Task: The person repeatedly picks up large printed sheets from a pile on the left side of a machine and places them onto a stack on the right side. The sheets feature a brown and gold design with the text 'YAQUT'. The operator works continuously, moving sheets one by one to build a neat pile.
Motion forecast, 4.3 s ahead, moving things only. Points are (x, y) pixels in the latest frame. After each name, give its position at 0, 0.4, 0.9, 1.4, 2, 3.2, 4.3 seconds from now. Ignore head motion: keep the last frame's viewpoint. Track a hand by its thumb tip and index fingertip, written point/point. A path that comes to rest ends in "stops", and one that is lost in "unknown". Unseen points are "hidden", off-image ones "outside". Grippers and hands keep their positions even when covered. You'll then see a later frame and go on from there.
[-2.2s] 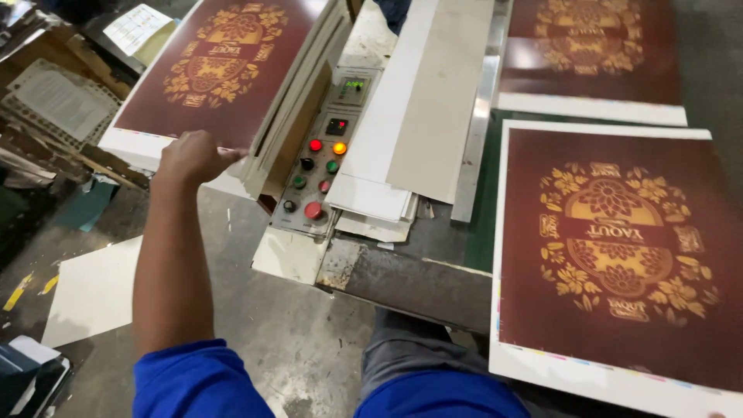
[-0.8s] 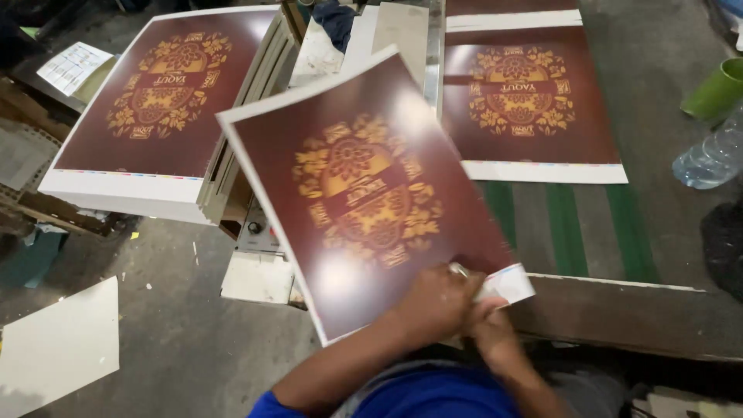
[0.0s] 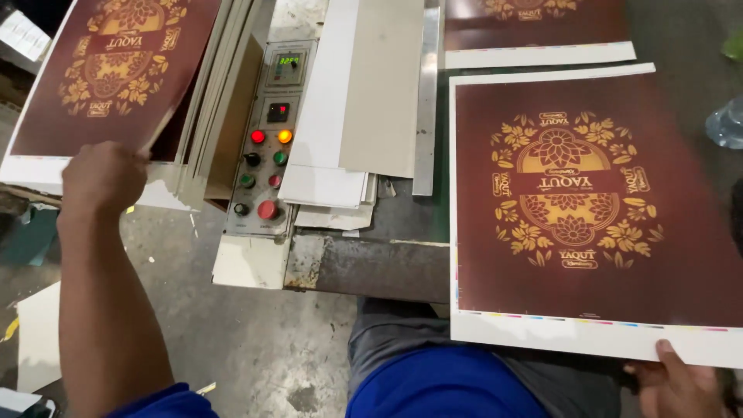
brown and gold YAQUT sheet: (569, 186) (542, 136) (533, 57) (533, 57) (533, 57) hidden hidden
brown and gold YAQUT sheet: (122, 46) (111, 46) (196, 78) (403, 146) (570, 171) (528, 78) (528, 78)
brown and gold YAQUT sheet: hidden hidden (119, 46) (119, 46) (119, 46) (254, 121) (566, 185)
brown and gold YAQUT sheet: hidden hidden hidden hidden hidden (80, 68) (121, 52)
left hand: (147, 158)/(130, 171) (148, 168)/(147, 185) (276, 186)/(276, 187) (423, 242)/(414, 218) (162, 171)/(138, 177) (389, 243)/(376, 246) (152, 169)/(141, 180)
right hand: (660, 342)/(670, 320) (616, 264)/(622, 251) (540, 270)/(536, 251) (500, 290)/(492, 288) (693, 350)/(688, 338) (465, 291)/(461, 263) (693, 353)/(686, 345)

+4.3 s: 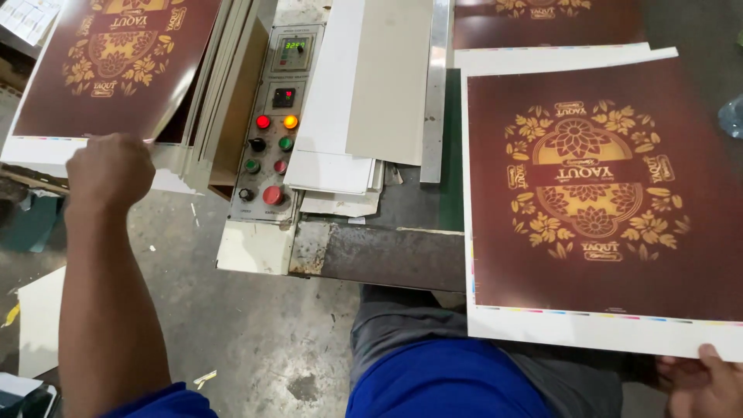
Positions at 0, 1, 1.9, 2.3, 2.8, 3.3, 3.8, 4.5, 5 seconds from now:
brown and gold YAQUT sheet: (584, 176) outside outside outside hidden hidden hidden hidden hidden
brown and gold YAQUT sheet: (125, 28) (116, 20) (276, 214) (511, 155) (562, 144) (551, 42) (551, 42) (551, 42) hidden
brown and gold YAQUT sheet: hidden hidden (99, 24) (99, 24) (112, 25) (114, 36) (371, 115) (572, 171) (534, 125)
left hand: (157, 151)/(146, 162) (140, 138)/(114, 144) (476, 273)/(449, 263) (196, 144)/(150, 140) (148, 150)/(143, 156) (119, 133)/(111, 146) (508, 250)/(496, 236) (167, 157)/(134, 154) (131, 151)/(124, 162)
right hand: (697, 347)/(690, 339) (655, 286)/(689, 273) (479, 282)/(473, 271) (612, 306)/(615, 291) (625, 285)/(630, 275) (589, 232)/(601, 219) (460, 274)/(462, 266) (640, 330)/(639, 319) (594, 252)/(591, 242)

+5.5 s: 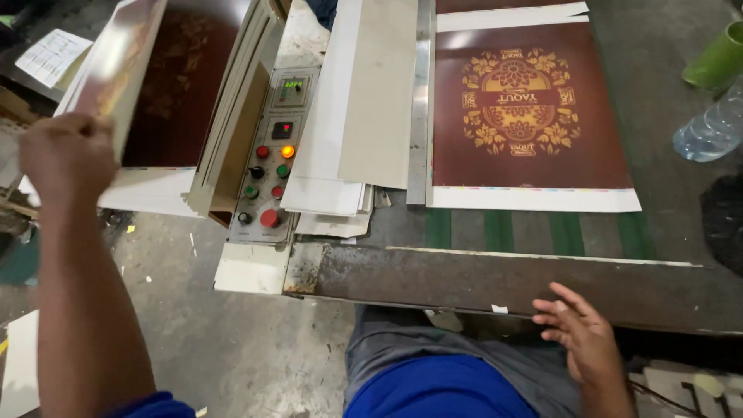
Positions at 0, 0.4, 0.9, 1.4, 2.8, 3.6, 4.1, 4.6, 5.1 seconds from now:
brown and gold YAQUT sheet: (116, 70) (284, 165) (446, 170) (551, 194) outside outside outside hidden hidden
brown and gold YAQUT sheet: (183, 60) (183, 60) (183, 60) (167, 66) (376, 204) (540, 197) (508, 123) (495, 23) (495, 23)
brown and gold YAQUT sheet: hidden hidden hidden hidden (133, 80) (145, 73) (140, 71) (153, 65) (368, 117)
left hand: (122, 130)/(115, 139) (444, 257)/(424, 270) (258, 202)/(230, 177) (204, 176)/(189, 182) (371, 222)/(358, 206) (154, 166)/(147, 177) (184, 180)/(161, 182) (157, 141)/(148, 156) (486, 273)/(472, 262)
right hand: (560, 305)/(552, 287) (417, 306)/(414, 281) (556, 307)/(555, 296) (641, 352)/(643, 343) (514, 282)/(511, 271) (654, 338)/(666, 324) (585, 236)/(582, 227) (594, 306)/(587, 289) (462, 312)/(461, 296)

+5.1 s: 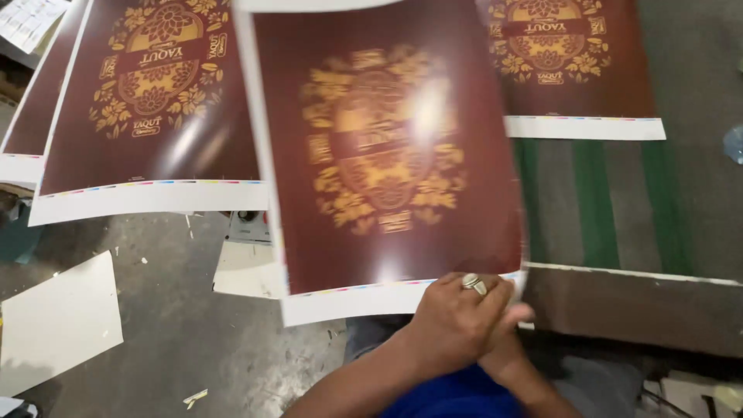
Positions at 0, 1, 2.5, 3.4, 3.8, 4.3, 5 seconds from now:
brown and gold YAQUT sheet: (383, 139) (567, 159) (559, 18) hidden hidden hidden hidden
brown and gold YAQUT sheet: (163, 58) (224, 93) (588, 182) (555, 118) (549, 3) stops
brown and gold YAQUT sheet: (35, 99) (35, 99) (35, 99) (190, 147) (354, 172) (525, 168) (573, 205)
brown and gold YAQUT sheet: hidden hidden hidden (93, 34) (93, 34) (93, 34) (118, 83)
left hand: (507, 302)/(493, 289) (293, 216)/(287, 222) (184, 174)/(146, 162) (319, 229)/(313, 237) (510, 294)/(494, 290) (200, 165)/(166, 150) (162, 142)/(157, 153)
right hand: (472, 320)/(471, 303) (641, 312)/(642, 302) (661, 374)/(654, 367) (616, 263)/(610, 254) (471, 323)/(469, 298) (602, 326)/(605, 310) (630, 357)/(638, 337)

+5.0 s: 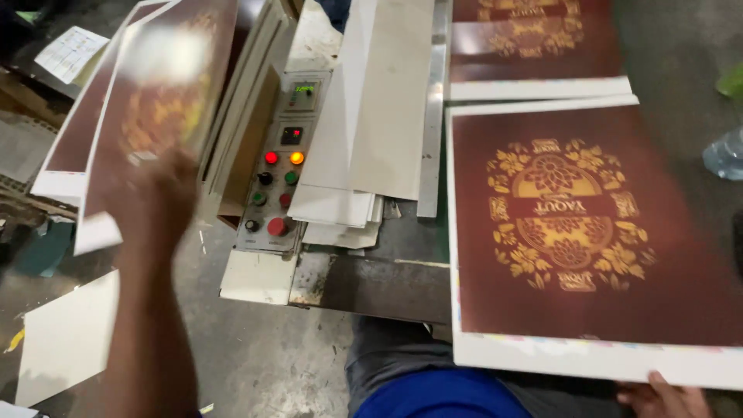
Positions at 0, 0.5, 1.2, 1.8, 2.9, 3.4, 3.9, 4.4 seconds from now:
brown and gold YAQUT sheet: (563, 209) (541, 152) (548, 112) (548, 112) hidden hidden hidden hidden
brown and gold YAQUT sheet: (163, 99) (262, 215) (404, 206) (564, 194) (532, 133) (527, 61) stops
brown and gold YAQUT sheet: hidden (151, 75) (151, 75) (151, 75) (227, 183) (343, 199) (520, 182) (567, 203)
brown and gold YAQUT sheet: hidden hidden hidden hidden (138, 78) (138, 78) (138, 78) (160, 87)
left hand: (187, 157)/(181, 166) (358, 261)/(356, 264) (500, 318)/(497, 294) (199, 191)/(170, 196) (355, 254)/(345, 259) (504, 303)/(488, 295) (219, 175)/(186, 175) (179, 188)/(180, 194)
right hand: (637, 364)/(643, 344) (611, 276)/(607, 266) (509, 335)/(507, 316) (678, 360)/(674, 344) (609, 246)/(612, 234) (469, 324)/(464, 309) (618, 323)/(626, 308) (665, 364)/(675, 348)

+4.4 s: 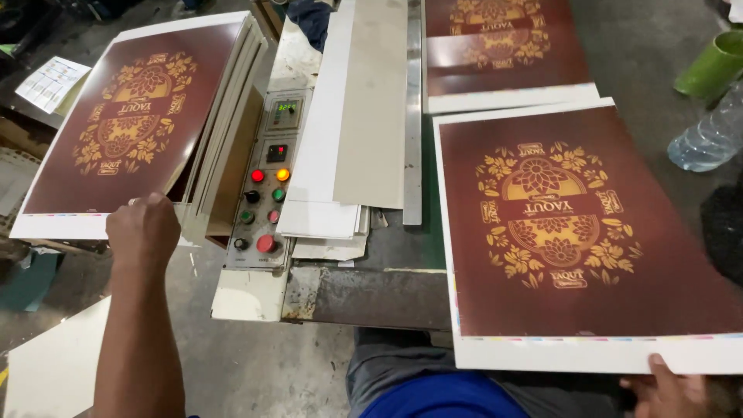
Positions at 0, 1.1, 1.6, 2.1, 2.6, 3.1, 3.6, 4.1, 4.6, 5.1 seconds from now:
brown and gold YAQUT sheet: (548, 209) (566, 103) (566, 103) (566, 103) (566, 103) (566, 103) hidden hidden hidden hidden
brown and gold YAQUT sheet: (134, 113) (149, 135) hidden (466, 192) (509, 208) (479, 139) (500, 111) stops
brown and gold YAQUT sheet: hidden hidden (176, 220) (176, 220) (129, 195) (119, 217) (192, 188) (429, 198) (517, 199) (501, 150)
brown and gold YAQUT sheet: hidden hidden hidden hidden hidden hidden (140, 302) (218, 207) (218, 185) (225, 192)
left hand: (158, 211)/(159, 217) (191, 191)/(174, 197) (419, 299)/(414, 297) (361, 376)/(349, 365) (250, 291)/(235, 266) (235, 285)/(232, 292) (303, 297)/(301, 293) (353, 304)/(350, 290) (297, 291)/(293, 276) (289, 310)/(289, 295)
right hand: (650, 359)/(659, 342) (515, 311)/(509, 289) (390, 339)/(386, 316) (527, 269)/(524, 261) (601, 312)/(601, 302) (547, 210)/(542, 211) (461, 268)/(453, 252) (518, 303)/(522, 291) (596, 314)/(601, 302) (569, 250)/(572, 245)

